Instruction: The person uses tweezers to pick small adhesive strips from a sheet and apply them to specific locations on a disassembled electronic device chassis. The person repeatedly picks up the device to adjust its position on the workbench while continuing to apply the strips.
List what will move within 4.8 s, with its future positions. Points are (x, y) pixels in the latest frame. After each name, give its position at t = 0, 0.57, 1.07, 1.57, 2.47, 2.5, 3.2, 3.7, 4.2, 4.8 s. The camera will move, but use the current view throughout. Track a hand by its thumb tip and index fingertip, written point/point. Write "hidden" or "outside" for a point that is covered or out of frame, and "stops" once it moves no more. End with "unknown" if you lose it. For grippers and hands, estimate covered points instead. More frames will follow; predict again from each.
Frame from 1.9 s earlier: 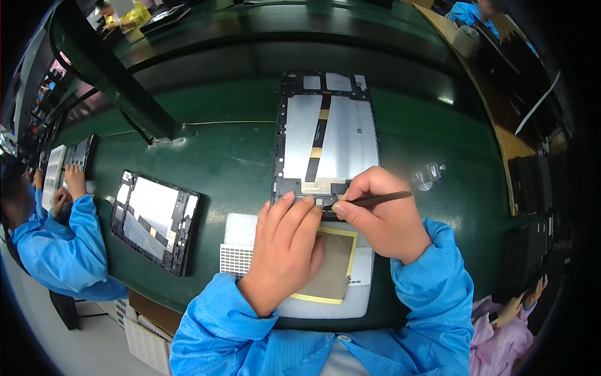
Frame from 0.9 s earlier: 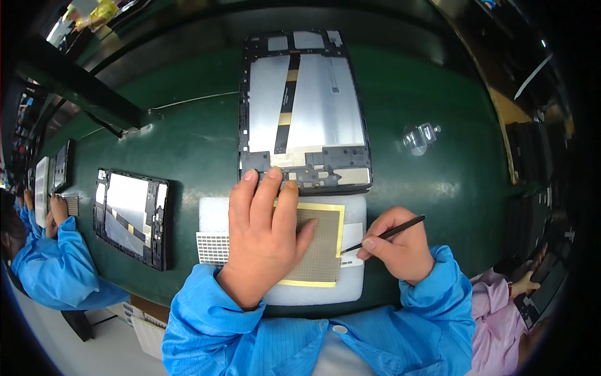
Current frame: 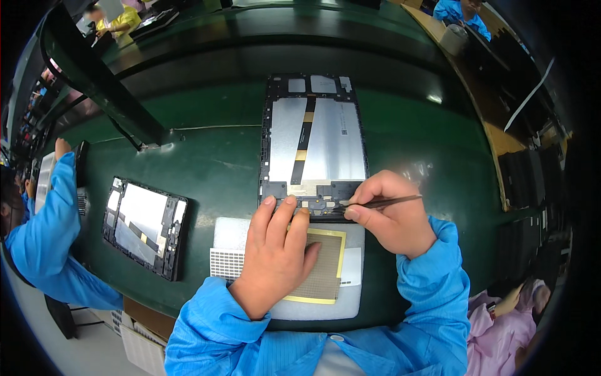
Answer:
black tweezers: (380, 202) (409, 177) (406, 216) (382, 251) (372, 266) (372, 266) (358, 198) (391, 182) (396, 185) (403, 179)
black and silver tablet chassis: (313, 143) (314, 142) (275, 154) (134, 225) (147, 207) (147, 207) hidden hidden hidden hidden
black and silver tablet chassis: hidden hidden (316, 150) (316, 150) (316, 150) (316, 150) (316, 150) (318, 148) (317, 153) (259, 137)
left hand: (308, 246)/(302, 210) (291, 211)/(264, 181) (272, 273)/(265, 225) (138, 263)/(146, 252) (332, 300)/(332, 269) (332, 300)/(332, 269) (335, 299)/(334, 269) (283, 212)/(266, 192) (285, 207)/(271, 186) (216, 191)/(219, 168)
right hand: (351, 211)/(358, 203) (392, 169)/(397, 166) (387, 212)/(395, 205) (362, 260)/(367, 251) (352, 277)/(358, 268) (352, 277)/(358, 268) (329, 206)/(339, 199) (376, 178)/(385, 173) (374, 180)/(380, 179) (388, 171)/(393, 170)

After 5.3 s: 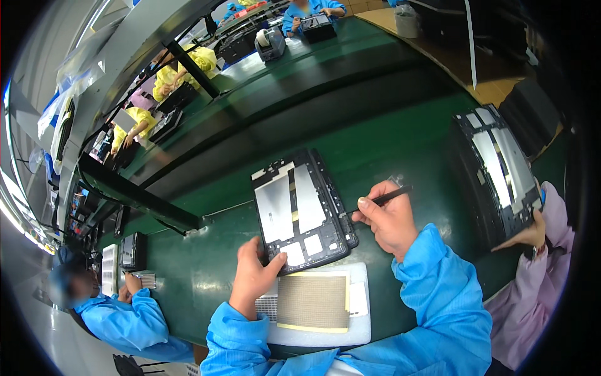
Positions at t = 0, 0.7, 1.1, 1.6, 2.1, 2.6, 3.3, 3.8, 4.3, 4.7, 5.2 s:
black tweezers: (380, 199) (373, 208) (376, 207) (379, 202) (386, 198) (391, 220) (404, 246) (403, 257) stops
black and silver tablet chassis: (297, 210) (285, 195) (286, 188) (276, 183) (274, 182) (277, 185) (281, 205) (297, 207) stops
black and silver tablet chassis: (339, 214) (315, 213) (320, 206) (280, 219) (278, 217) (269, 219) (286, 259) (302, 265) stops
left hand: (282, 252)/(263, 234) (218, 249)/(219, 224) (297, 245)/(295, 222) (230, 238)/(229, 218) (322, 222)/(300, 198) (321, 230)/(307, 210) (263, 249)/(251, 233) (283, 259)/(273, 240) (284, 259)/(273, 240) unknown
right hand: (361, 199)/(369, 198) (354, 207)/(364, 205) (359, 207)/(367, 203) (361, 205)/(372, 199) (368, 199)/(378, 194) (375, 223)/(385, 216) (384, 256)/(393, 249) (382, 266)/(390, 258) stops

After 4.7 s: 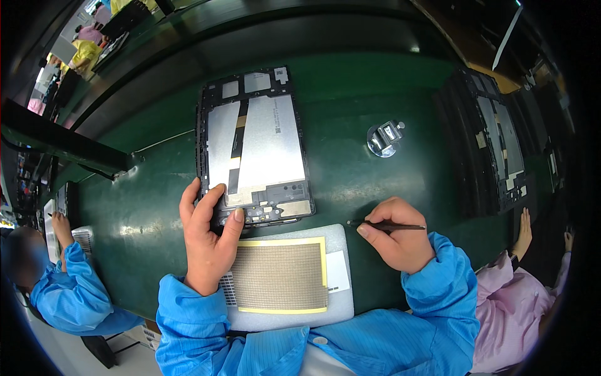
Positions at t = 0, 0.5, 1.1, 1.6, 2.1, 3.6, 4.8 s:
black tweezers: (387, 226) (387, 227) (359, 203) (317, 196) (314, 207) (344, 233) (286, 185)
black and silver tablet chassis: (261, 224) (262, 224) (205, 163) stops
yellow sheet of adhesive strips: (280, 275) (280, 275) (280, 275) (280, 275) (280, 275) (263, 276) (267, 274)
right hand: (362, 231)/(371, 224) (363, 230)/(370, 225) (331, 211)/(342, 200) (291, 211)/(297, 202) (290, 222)/(294, 210) (319, 243)/(329, 233) (260, 198)/(272, 188)

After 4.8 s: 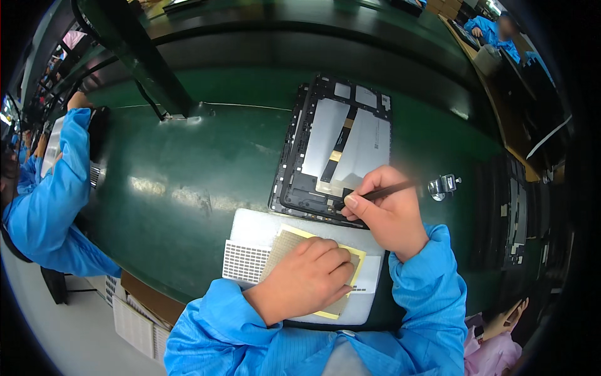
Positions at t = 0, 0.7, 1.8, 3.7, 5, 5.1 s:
black tweezers: (376, 195) (402, 209) (399, 283) (382, 221) (397, 180) (397, 177)
left hand: (344, 289)/(353, 268) (342, 290)/(351, 270) (343, 296)/(360, 275) (349, 296)/(362, 274) (301, 173)/(300, 166) (294, 165)/(304, 155)
right hand: (348, 198)/(360, 193) (380, 208)/(392, 202) (376, 293)/(385, 285) (353, 219)/(364, 216) (395, 169)/(396, 172) (406, 167)/(406, 170)

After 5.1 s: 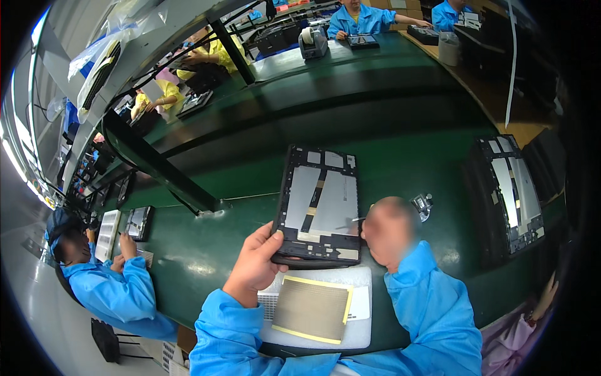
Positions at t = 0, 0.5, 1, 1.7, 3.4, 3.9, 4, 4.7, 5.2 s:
black tweezers: (370, 216) (378, 219) (375, 222) (371, 222) (372, 296) (377, 298) (376, 295) (361, 278) (373, 283)
black and silver tablet chassis: (320, 202) (252, 179) (243, 221) (192, 256) (201, 245) stops
yellow sheet of adhesive strips: (313, 309) (313, 309) (313, 309) (313, 309) (313, 308) (301, 321) (297, 324) (290, 306) (291, 305)
white sheet of dark adhesive strips: (310, 305) (310, 305) (310, 305) (310, 305) (305, 307) (305, 311) (301, 305) (297, 291) (297, 290)
left hand: (279, 231)/(290, 223) (234, 204)/(241, 200) (192, 257)/(206, 245) (202, 285)/(204, 282) (334, 332)/(342, 287) (330, 327)/(332, 299) (330, 328)/(328, 308) (313, 301)/(321, 287) (335, 311)/(333, 290)
right hand: (373, 206)/(379, 207) (359, 218)/(367, 216) (354, 220)/(363, 219) (349, 221)/(360, 220) (367, 315)/(361, 300) (373, 310)/(364, 306) (371, 308)/(364, 305) (355, 291)/(352, 287) (358, 285)/(361, 286)

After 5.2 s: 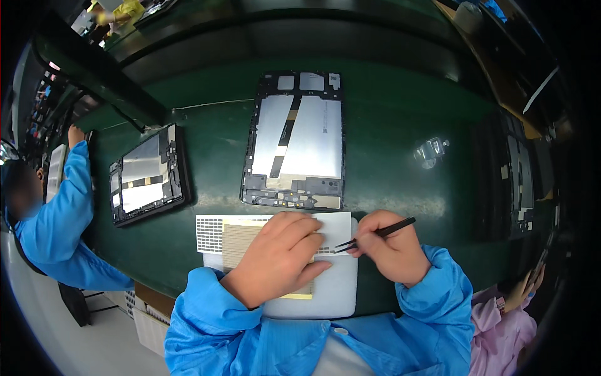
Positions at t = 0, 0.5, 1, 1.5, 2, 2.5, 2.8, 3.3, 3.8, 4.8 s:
black tweezers: (376, 235) (371, 240) (375, 233) (341, 196) (333, 197) (329, 200) (363, 237) (358, 259) (363, 249) (345, 194)
left hand: (322, 265)/(323, 238) (318, 267)/(319, 236) (317, 266)/(318, 235) (296, 239)/(289, 217) (297, 239)/(288, 215) (298, 239)/(290, 208) stops
right hand: (358, 237)/(359, 236) (346, 250)/(354, 242) (354, 243)/(361, 236) (315, 206)/(324, 200) (307, 206)/(315, 199) (306, 205)/(314, 198) (339, 250)/(348, 239) (332, 272)/(339, 264) (339, 262)/(347, 255) (318, 202)/(327, 195)

